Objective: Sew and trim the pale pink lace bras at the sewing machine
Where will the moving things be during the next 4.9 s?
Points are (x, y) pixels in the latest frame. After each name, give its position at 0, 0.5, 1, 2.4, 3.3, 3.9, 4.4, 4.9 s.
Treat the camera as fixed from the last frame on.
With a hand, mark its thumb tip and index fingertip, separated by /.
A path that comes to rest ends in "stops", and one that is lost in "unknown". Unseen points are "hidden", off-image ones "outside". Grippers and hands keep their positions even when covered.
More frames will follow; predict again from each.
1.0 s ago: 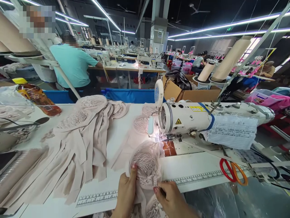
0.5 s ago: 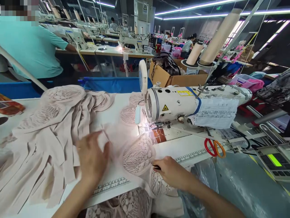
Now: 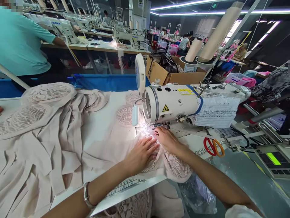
pale pink lace bra: (159, 157) (158, 160) (158, 159) (158, 159) (151, 157) (152, 150) (153, 147) (154, 145)
small black thread snips: (156, 133) (155, 138) (152, 142) (155, 141) (161, 154) (158, 143) (158, 141) (157, 139)
left hand: (154, 152)/(158, 145) (152, 148)/(150, 137) (152, 146)/(151, 138) (146, 152)/(152, 144) (148, 148)/(151, 143) (150, 145)/(150, 144) (150, 146)/(149, 140) (149, 145)/(149, 137)
right hand: (158, 135)/(155, 135) (153, 136)/(153, 136) (153, 137)/(150, 134) (159, 139)/(151, 136) (157, 148)/(160, 151) (161, 142)/(151, 132) (158, 140)/(150, 132) (158, 137)/(149, 134)

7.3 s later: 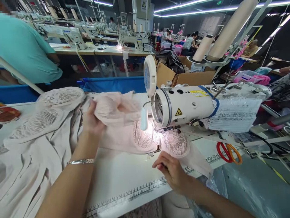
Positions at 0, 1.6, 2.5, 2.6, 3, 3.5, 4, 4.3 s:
pale pink lace bra: (116, 109) (148, 206) outside outside outside outside outside outside
small black thread snips: (164, 165) (173, 200) (191, 208) (191, 204) (190, 193) outside outside outside
left hand: (86, 98)/(105, 100) (140, 212)/(152, 201) outside outside (143, 212)/outside (157, 202)/(145, 217) outside outside
right hand: (158, 163)/(154, 168) (163, 205)/(167, 209) outside outside (185, 206)/(190, 207) outside outside outside

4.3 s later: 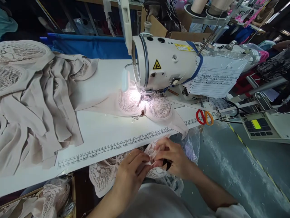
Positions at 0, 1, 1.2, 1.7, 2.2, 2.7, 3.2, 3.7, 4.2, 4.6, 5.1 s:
pale pink lace bra: (155, 162) (142, 161) (142, 160) (152, 166) (152, 163) (156, 163) (158, 160) (157, 160) (157, 162) (157, 159) (158, 159)
small black thread snips: (167, 163) (170, 147) (176, 144) (160, 157) (164, 154) (169, 151) (171, 145) (171, 145) (172, 146) (175, 149) (174, 144)
left hand: (147, 161)/(149, 163) (121, 157)/(120, 157) (121, 158)/(121, 158) (150, 160)/(149, 169) (146, 156)/(144, 166) (148, 155)/(147, 166) (148, 158)/(146, 167) (148, 160)/(147, 169) (149, 158)/(146, 168) (158, 159)/(156, 157) (158, 151)/(158, 153)
right hand: (153, 162)/(155, 163) (162, 146)/(161, 147) (164, 147)/(165, 149) (151, 164)/(153, 158) unknown

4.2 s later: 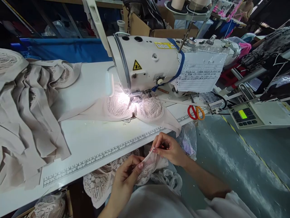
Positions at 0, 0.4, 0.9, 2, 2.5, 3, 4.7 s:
pale pink lace bra: (150, 165) (149, 162) (151, 162) (147, 168) (173, 181) (123, 186) hidden
small black thread snips: (164, 146) (167, 149) (166, 144) (168, 159) (212, 162) (155, 159) hidden
left hand: (142, 161)/(140, 172) (151, 161)/(150, 159) (151, 153)/(151, 155) (146, 151)/(148, 152) (150, 173)/(156, 151) unknown
right hand: (153, 152)/(159, 148) (154, 154)/(161, 150) (162, 145)/(158, 150) (161, 172)/(165, 167) (197, 193)/(183, 173) (149, 164)/(155, 166) unknown

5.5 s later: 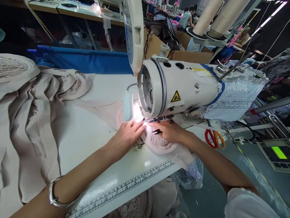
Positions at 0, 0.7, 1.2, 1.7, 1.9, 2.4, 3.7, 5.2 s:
pale pink lace bra: (146, 131) (145, 129) (146, 128) (146, 131) (146, 131) (145, 129) (141, 131) (136, 128)
small black thread snips: (157, 131) (156, 130) (158, 124) (158, 131) (157, 132) (157, 133) (155, 133) (158, 136)
left hand: (131, 133)/(144, 127) (131, 128)/(142, 124) (151, 140)/(146, 128) (140, 140)/(146, 127) (140, 140)/(147, 128) (134, 139)/(146, 126) (137, 130)/(145, 126) (135, 131)/(143, 130)
right hand: (160, 130)/(147, 124) (158, 130)/(151, 125) (153, 127)/(154, 125) (163, 130)/(149, 125) (162, 131)/(147, 125) (161, 132)/(147, 126) (159, 132)/(148, 126) (159, 128)/(146, 130)

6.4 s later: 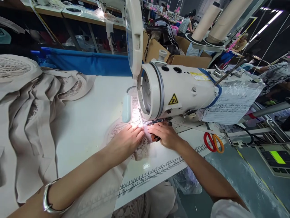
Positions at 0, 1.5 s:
pale pink lace bra: (134, 130) (130, 124)

